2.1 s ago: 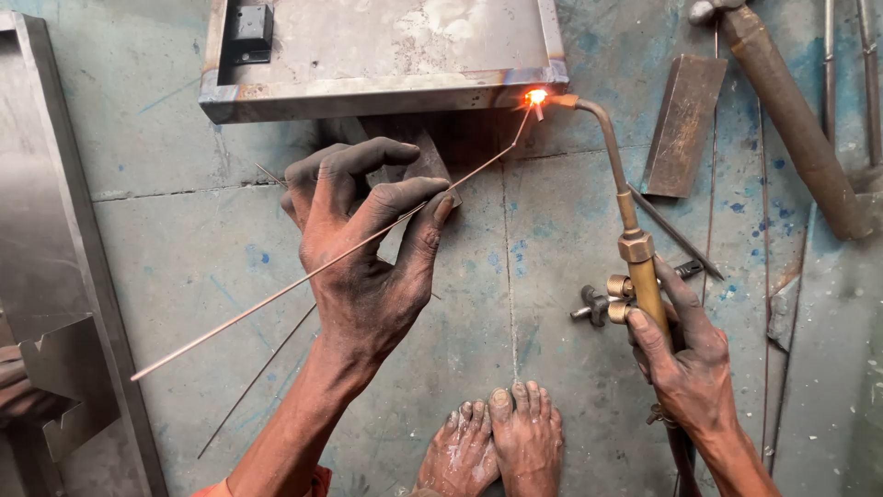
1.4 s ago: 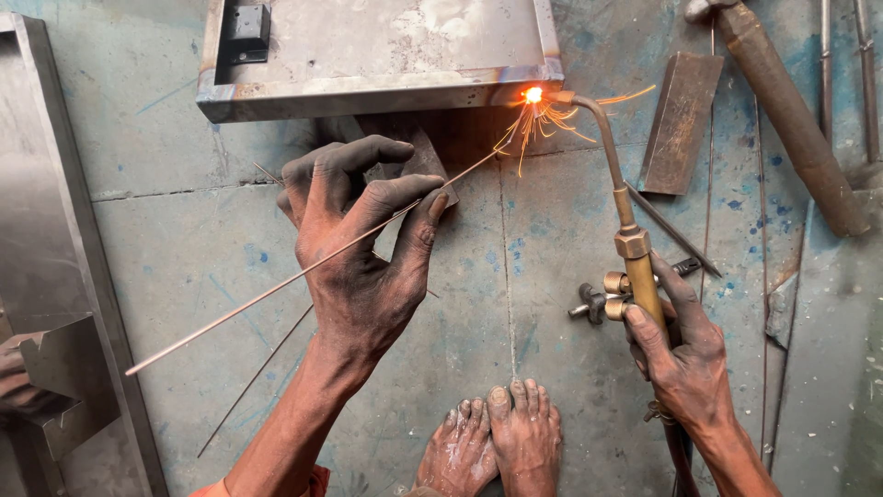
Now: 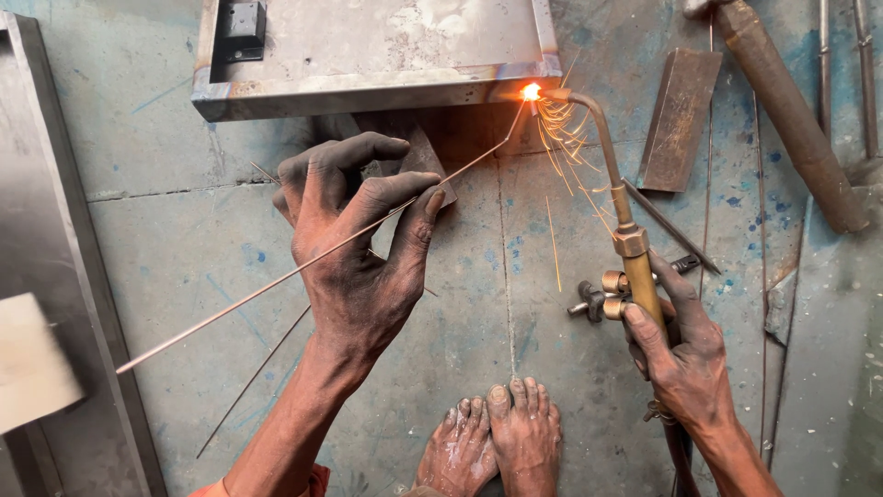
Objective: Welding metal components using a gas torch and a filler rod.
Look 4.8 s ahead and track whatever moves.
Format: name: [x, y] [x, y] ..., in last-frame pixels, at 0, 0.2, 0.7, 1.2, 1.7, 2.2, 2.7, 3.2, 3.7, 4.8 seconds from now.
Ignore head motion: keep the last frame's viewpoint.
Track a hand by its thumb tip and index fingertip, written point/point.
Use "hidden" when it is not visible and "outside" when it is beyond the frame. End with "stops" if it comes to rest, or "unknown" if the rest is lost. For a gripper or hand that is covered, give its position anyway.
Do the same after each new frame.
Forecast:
brass gas welding torch: [631, 242] [630, 242] [629, 240] [627, 243] [627, 245] [623, 245] [622, 243] [830, 226] [635, 233] [625, 224]
filler rod with bent tip: [320, 257] [321, 256] [320, 258] [323, 249] [296, 233] [298, 231] [284, 240] [241, 227] [241, 222] [238, 219]
left hand: [442, 199]/[433, 190] [443, 199]/[435, 186] [438, 200]/[432, 184] [441, 198]/[432, 182] [408, 191]/[396, 173] [411, 191]/[402, 174] [402, 195]/[390, 177] [350, 172]/[343, 172] [342, 175]/[334, 175] [339, 173]/[327, 164]
right hand: [629, 313]/[651, 252] [627, 315]/[650, 255] [626, 314]/[649, 253] [625, 316]/[647, 256] [626, 314]/[645, 255] [623, 318]/[646, 259] [622, 316]/[645, 259] [740, 290]/[746, 275] [609, 304]/[635, 283] [601, 294]/[624, 267]

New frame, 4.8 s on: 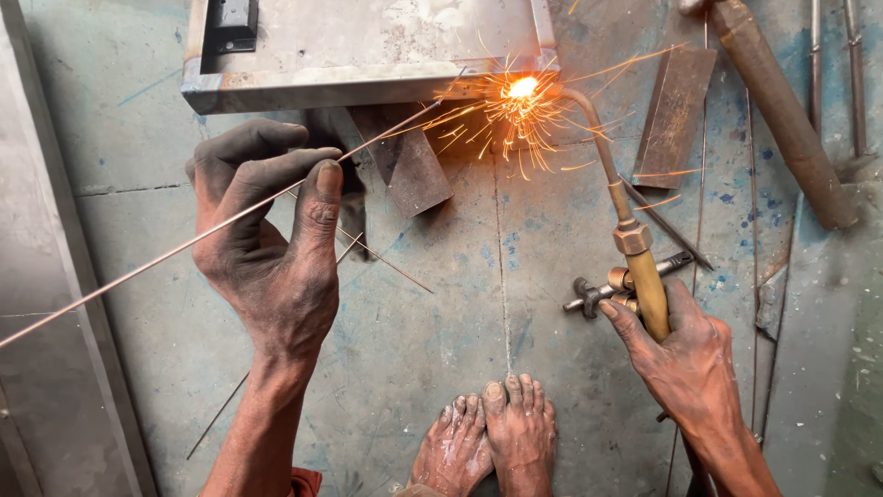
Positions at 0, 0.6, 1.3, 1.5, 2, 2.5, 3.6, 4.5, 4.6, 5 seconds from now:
brass gas welding torch: [632, 239] [632, 238] [631, 238] [631, 239] [628, 239] [638, 247] [638, 243] [641, 340] [618, 341] [607, 334]
filler rod with bent tip: [235, 218] [232, 215] [233, 217] [234, 221] [236, 219] [236, 220] [246, 217] [397, 433] stops
wooden-handled ball-peen hammer: [774, 105] [774, 105] [774, 105] [774, 105] [774, 105] [774, 105] [774, 105] [774, 105] [774, 105] outside
left hand: [342, 174]/[330, 164] [337, 173]/[324, 163] [339, 171]/[326, 161] [341, 173]/[328, 163] [341, 171]/[331, 161] [338, 171]/[326, 161] [332, 175]/[322, 165] [406, 248]/[383, 205] [407, 151]/[417, 29] [332, 44]/outside
right hand: [607, 310]/[631, 283] [609, 308]/[631, 283] [606, 310]/[628, 281] [603, 307]/[629, 283] [604, 310]/[627, 284] [611, 317]/[641, 298] [614, 316]/[645, 313] [645, 378]/[659, 374] [622, 384]/[643, 370] [810, 166]/[880, 119]

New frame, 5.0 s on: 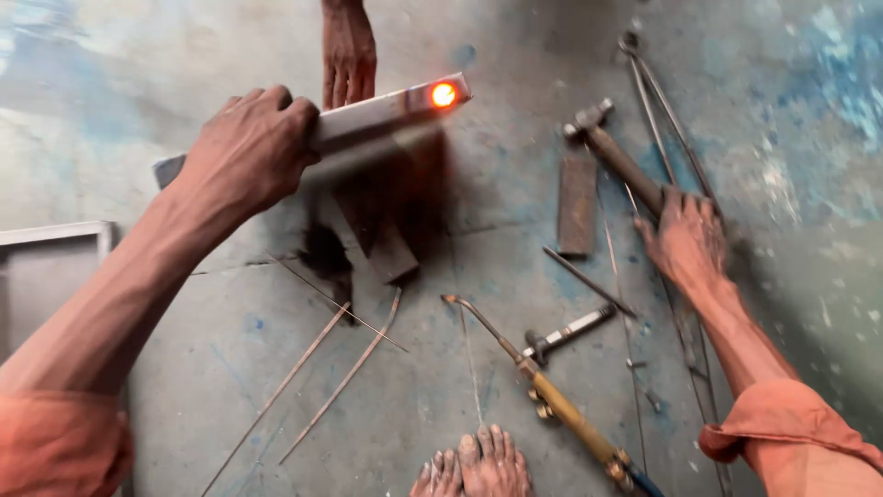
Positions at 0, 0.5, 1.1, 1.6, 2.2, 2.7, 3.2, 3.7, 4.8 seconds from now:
small sheet-metal door with lock: [328, 142] [299, 118] [307, 113] [222, 96] [333, 334] [334, 326] [338, 314] [427, 237] [336, 197]
wooden-handled ball-peen hammer: [640, 185] [567, 145] [512, 151] [593, 182] [416, 218] [412, 221] [519, 236] [592, 306] [607, 351]
left hand: [312, 151]/[301, 124] [275, 104]/[272, 98] [297, 110]/[275, 89] [162, 70]/[104, 93] [313, 258]/[303, 293] [312, 252]/[307, 288] [303, 240]/[309, 281] [316, 222]/[355, 221] [238, 206]/[298, 199]
right hand: [640, 224]/[670, 192] [590, 154]/[575, 108] [537, 159]/[519, 115] [622, 218]/[616, 156] [447, 246]/[422, 197] [438, 247]/[425, 204] [533, 238]/[534, 206] [596, 324]/[620, 313] [500, 424]/[517, 375]

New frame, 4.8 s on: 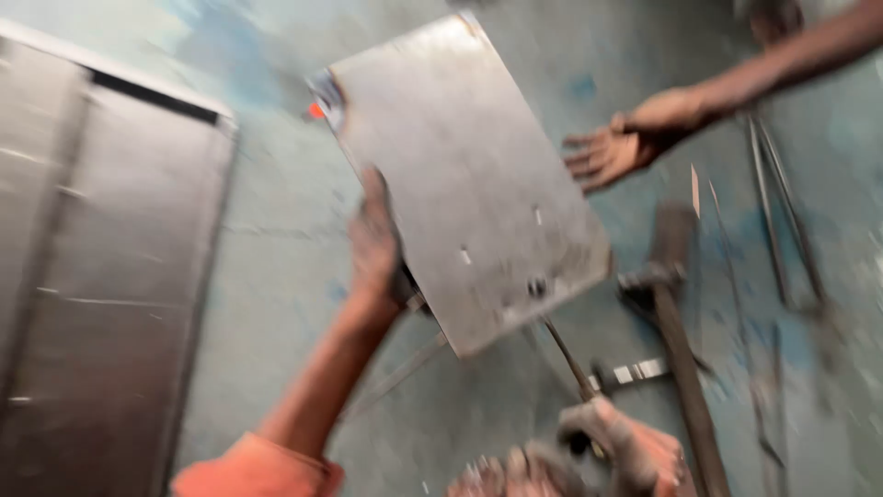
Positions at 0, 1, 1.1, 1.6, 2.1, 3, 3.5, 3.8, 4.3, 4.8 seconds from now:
brass gas welding torch: [590, 391] [590, 391] [590, 391] [590, 391] [574, 387] [429, 100] [514, 154] [649, 310] [668, 345] [637, 331]
filler rod with bent tip: [428, 336] [428, 336] [428, 336] [428, 336] [428, 336] [428, 336] [371, 365] [401, 355] [426, 356] [367, 309]
small sheet-metal door with lock: [459, 184] [373, 149] [372, 143] [391, 162] [449, 156] [442, 174] stops
left hand: [372, 174]/[410, 178] [255, 149]/[316, 162] [255, 157]/[286, 170] [269, 154]/[304, 180] [391, 102]/[388, 141] [351, 351]/[357, 359] [409, 364]/[400, 360] [415, 361]/[402, 355] [414, 379]/[417, 360] [423, 308]/[433, 299]
right hand: [585, 417]/[615, 374] [697, 291]/[629, 302] [707, 282]/[623, 290] [662, 296]/[609, 274] [581, 437]/[596, 421] [441, 152]/[480, 133] [513, 220]/[540, 217] [635, 364]/[651, 358] [658, 402]/[674, 387] [636, 366]/[644, 366]

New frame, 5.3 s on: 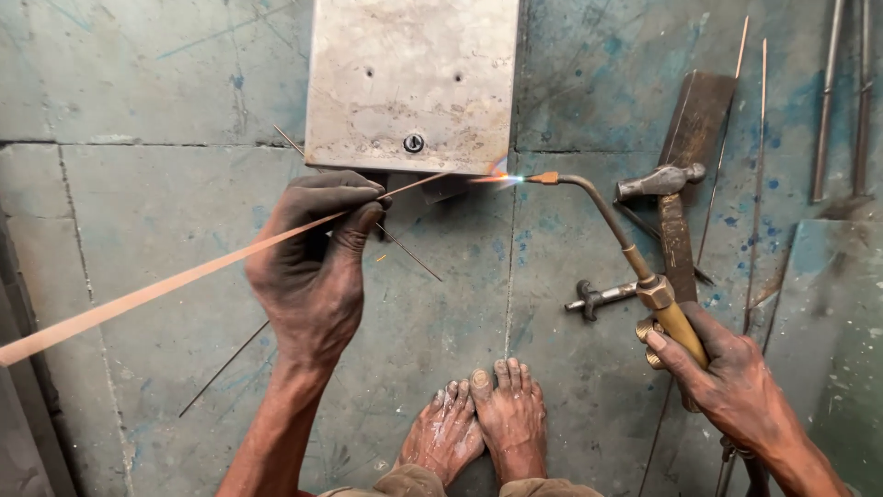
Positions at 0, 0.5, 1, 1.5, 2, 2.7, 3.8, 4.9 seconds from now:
brass gas welding torch: [655, 293] [654, 292] [652, 291] [651, 292] [650, 292] [648, 289] [652, 293] [676, 290]
filler rod with bent tip: [248, 251] [275, 223] [280, 222] [278, 224] [278, 222] [272, 224] [274, 208] [271, 224]
left hand: [374, 207]/[364, 194] [369, 205]/[345, 201] [369, 208]/[345, 205] [372, 210]/[349, 207] [372, 207]/[349, 205] [372, 207]/[350, 203] [324, 200]/[299, 212] [342, 207]/[321, 212]
right hand: [645, 334]/[658, 327] [643, 334]/[662, 344] [640, 332]/[659, 341] [642, 334]/[658, 342] [640, 336]/[656, 341] [638, 332]/[651, 337] [644, 340]/[662, 338] [673, 344]/[683, 330]

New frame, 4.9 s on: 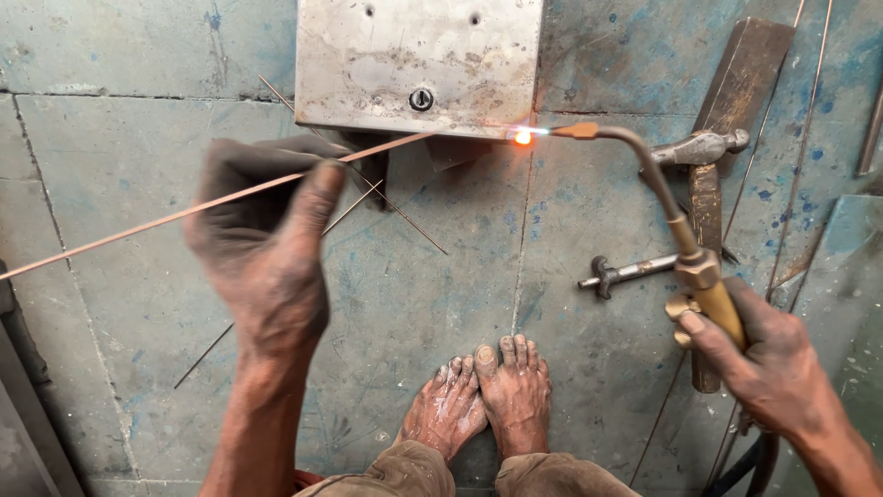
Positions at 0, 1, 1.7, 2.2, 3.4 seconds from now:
brass gas welding torch: [698, 268] [682, 262] [724, 264] [684, 270] [691, 269]
filler rod with bent tip: [248, 191] [260, 192] [255, 176] [256, 166] [262, 158]
left hand: [334, 171]/[308, 176] [375, 178]/[350, 173] [313, 167]/[282, 172] [308, 159]/[271, 164] [298, 157]/[263, 168]
right hand: [690, 325]/[699, 309] [665, 310]/[682, 311] [707, 314]/[723, 300] [673, 322]/[689, 304] [680, 322]/[700, 310]

